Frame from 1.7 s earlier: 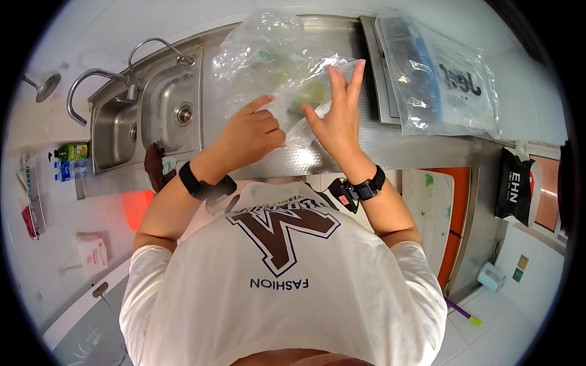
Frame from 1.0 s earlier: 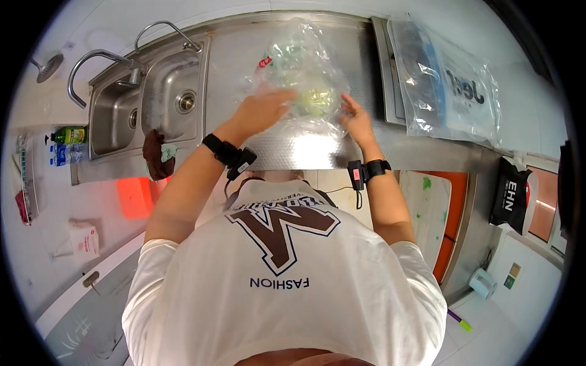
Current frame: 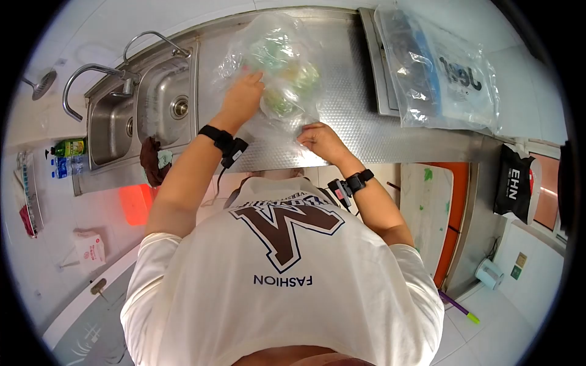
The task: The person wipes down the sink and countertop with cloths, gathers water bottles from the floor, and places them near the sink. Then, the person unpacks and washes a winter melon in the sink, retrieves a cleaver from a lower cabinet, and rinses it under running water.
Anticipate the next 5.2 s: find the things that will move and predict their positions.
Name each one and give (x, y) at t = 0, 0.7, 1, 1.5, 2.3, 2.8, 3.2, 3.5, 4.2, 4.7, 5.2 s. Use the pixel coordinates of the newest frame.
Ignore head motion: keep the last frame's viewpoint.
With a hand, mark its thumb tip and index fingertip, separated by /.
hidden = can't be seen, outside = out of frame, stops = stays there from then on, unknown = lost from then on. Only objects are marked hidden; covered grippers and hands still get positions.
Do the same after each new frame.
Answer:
green winter melon: (291, 91) (291, 91) (291, 91) (291, 91) (291, 91) (291, 91) (291, 91) (291, 91) (291, 91) (305, 95) (298, 100)
clear plastic bag with red and green print: (275, 73) (305, 66) (301, 69) (316, 87) (312, 89) (320, 95) (320, 98) (327, 91) (307, 89) (319, 84) (316, 85)
left hand: (257, 91)/(260, 83) (278, 106)/(288, 94) (279, 98)/(274, 86) (287, 162)/(285, 155) (278, 134)/(281, 118) (274, 160)/(268, 146) (288, 149)/(288, 145) (287, 112)/(292, 92) (279, 77)/(275, 76) (280, 97)/(277, 83) (297, 95)/(280, 90)
right hand: (303, 145)/(300, 140) (318, 111)/(325, 96) (313, 122)/(310, 111) (324, 102)/(334, 84) (306, 145)/(307, 127) (356, 102)/(358, 95) (324, 145)/(331, 138) (323, 120)/(328, 99) (326, 150)/(335, 110) (323, 122)/(327, 103) (319, 100)/(313, 101)

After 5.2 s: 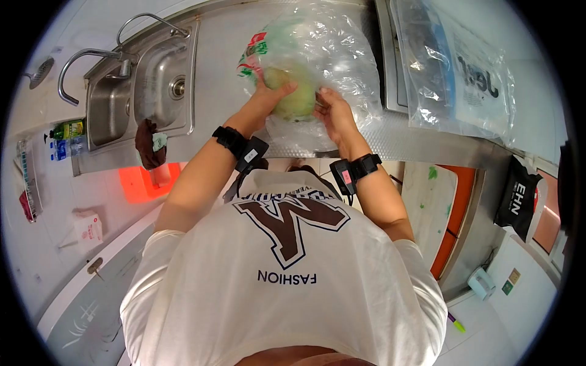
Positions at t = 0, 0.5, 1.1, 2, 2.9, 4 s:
green winter melon: (292, 91) (274, 96) (269, 99) (156, 156) (80, 163) (77, 120)
clear plastic bag with red and green print: (317, 73) (311, 70) (315, 73) (306, 63) stops
chrome faucet lever: (118, 76) (118, 76) (118, 76) (118, 76) (118, 76) (107, 82)
left hand: (296, 83)/(280, 75) (284, 98)/(254, 82) (240, 93)/(264, 94) (151, 152)/(176, 139) (92, 151)/(104, 139) (88, 110)/(101, 103)
right hand: (321, 88)/(315, 89) (329, 86)/(318, 84) (340, 111)/(345, 78) (336, 96)/(349, 76) (174, 136)/(180, 121) (101, 83)/(97, 73)

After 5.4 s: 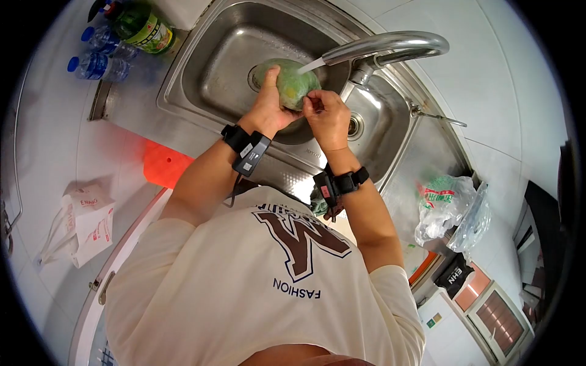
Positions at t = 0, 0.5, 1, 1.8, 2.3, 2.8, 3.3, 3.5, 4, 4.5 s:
green winter melon: (289, 83) (304, 92) (305, 94) (298, 103) (301, 101) (292, 95) (289, 105) (292, 103) (286, 104) (295, 102)
left hand: (276, 66)/(301, 75) (288, 74)/(312, 83) (285, 85)/(283, 73) (295, 101)/(295, 79) (301, 105)/(300, 82) (270, 68)/(289, 77) (287, 75)/(283, 64) (281, 77)/(282, 70) (279, 62)/(282, 68) (279, 78)/(281, 73)
right hand: (306, 99)/(311, 97) (337, 84)/(303, 88) (321, 90)/(300, 86) (310, 94)/(296, 92) (307, 93)/(305, 89) (324, 89)/(291, 88) (311, 95)/(292, 93) (311, 93)/(293, 90) (291, 113)/(300, 91) (316, 94)/(295, 92)

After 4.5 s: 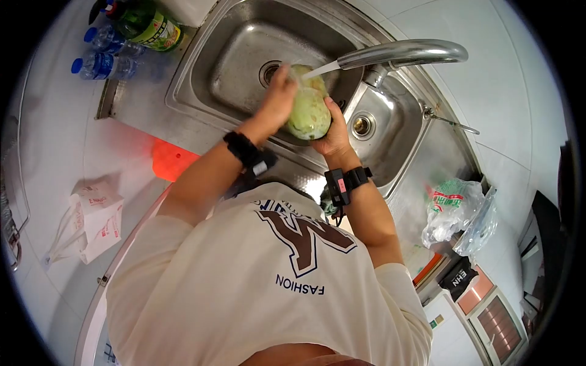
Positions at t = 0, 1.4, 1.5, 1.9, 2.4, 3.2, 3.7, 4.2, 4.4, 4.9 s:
green winter melon: (308, 103) (302, 113) (302, 112) (308, 93) (301, 111) (296, 116) (303, 120) (299, 117) (308, 110) (300, 107)
left hand: (292, 79)/(293, 73) (308, 87)/(304, 72) (306, 80)/(302, 75) (310, 85)/(295, 64) (290, 71)/(296, 68) (293, 69)/(302, 78) (292, 74)/(301, 72) (300, 80)/(305, 81) (312, 118)/(317, 96) (304, 95)/(293, 85)
right hand: (329, 96)/(307, 92) (317, 103)/(313, 95) (322, 104)/(315, 93) (342, 86)/(315, 87) (319, 103)/(304, 92) (294, 136)/(312, 86) (328, 109)/(305, 109) (309, 110)/(314, 99) (321, 99)/(315, 96) (317, 107)/(323, 98)

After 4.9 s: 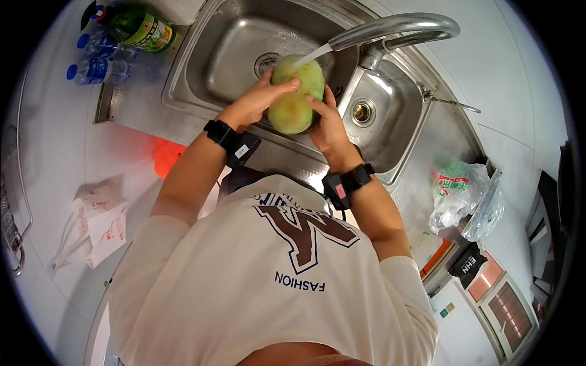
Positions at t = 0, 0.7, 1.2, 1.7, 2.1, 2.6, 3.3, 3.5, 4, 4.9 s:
green winter melon: (296, 94) (321, 82) (312, 91) (301, 100) (303, 99) (310, 78) (299, 86) (293, 87) (294, 94) (292, 87)
left hand: (299, 81)/(288, 74) (323, 97)/(320, 69) (318, 105)/(316, 79) (287, 53)/(301, 64) (315, 86)/(307, 61) (308, 90)/(307, 61) (305, 80)/(305, 61) (308, 75)/(307, 59) (315, 89)/(314, 73) (257, 74)/(281, 86)
right hand: (312, 93)/(319, 84) (345, 72)/(318, 64) (333, 80)/(309, 76) (320, 81)/(303, 73) (320, 78)/(302, 74) (343, 71)/(312, 67) (330, 79)/(310, 78) (323, 79)/(315, 81) (319, 83)/(322, 85) (332, 55)/(315, 53)

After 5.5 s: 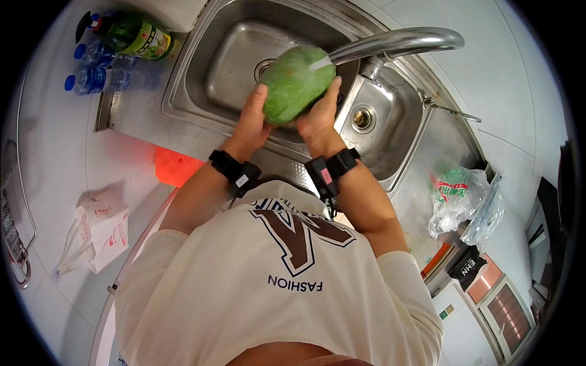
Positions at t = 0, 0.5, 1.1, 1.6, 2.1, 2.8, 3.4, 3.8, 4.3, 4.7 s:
green winter melon: (296, 85) (306, 92) (303, 100) (294, 89) (287, 103) (278, 98) (317, 148) (319, 150) (349, 144) (423, 177)
chrome faucet lever: (356, 86) (356, 86) (356, 86) (367, 82) (376, 88) (376, 88) (376, 88) (376, 88) (376, 88) hidden
left hand: (261, 83)/(284, 86) (303, 113)/(304, 84) (305, 100)/(293, 83) (277, 73)/(296, 84) (267, 85)/(291, 97) (269, 84)/(285, 90) (313, 145)/(325, 139) (317, 150)/(326, 137) (351, 142)/(354, 135) (437, 183)/(423, 166)
right hand: (338, 76)/(307, 67) (327, 85)/(300, 83) (315, 88)/(315, 87) (371, 75)/(377, 71) (394, 112)/(403, 102) (359, 194)/(374, 178) (371, 261)/(371, 256) (375, 263)/(376, 258) (398, 244)/(396, 238) (416, 236)/(408, 221)

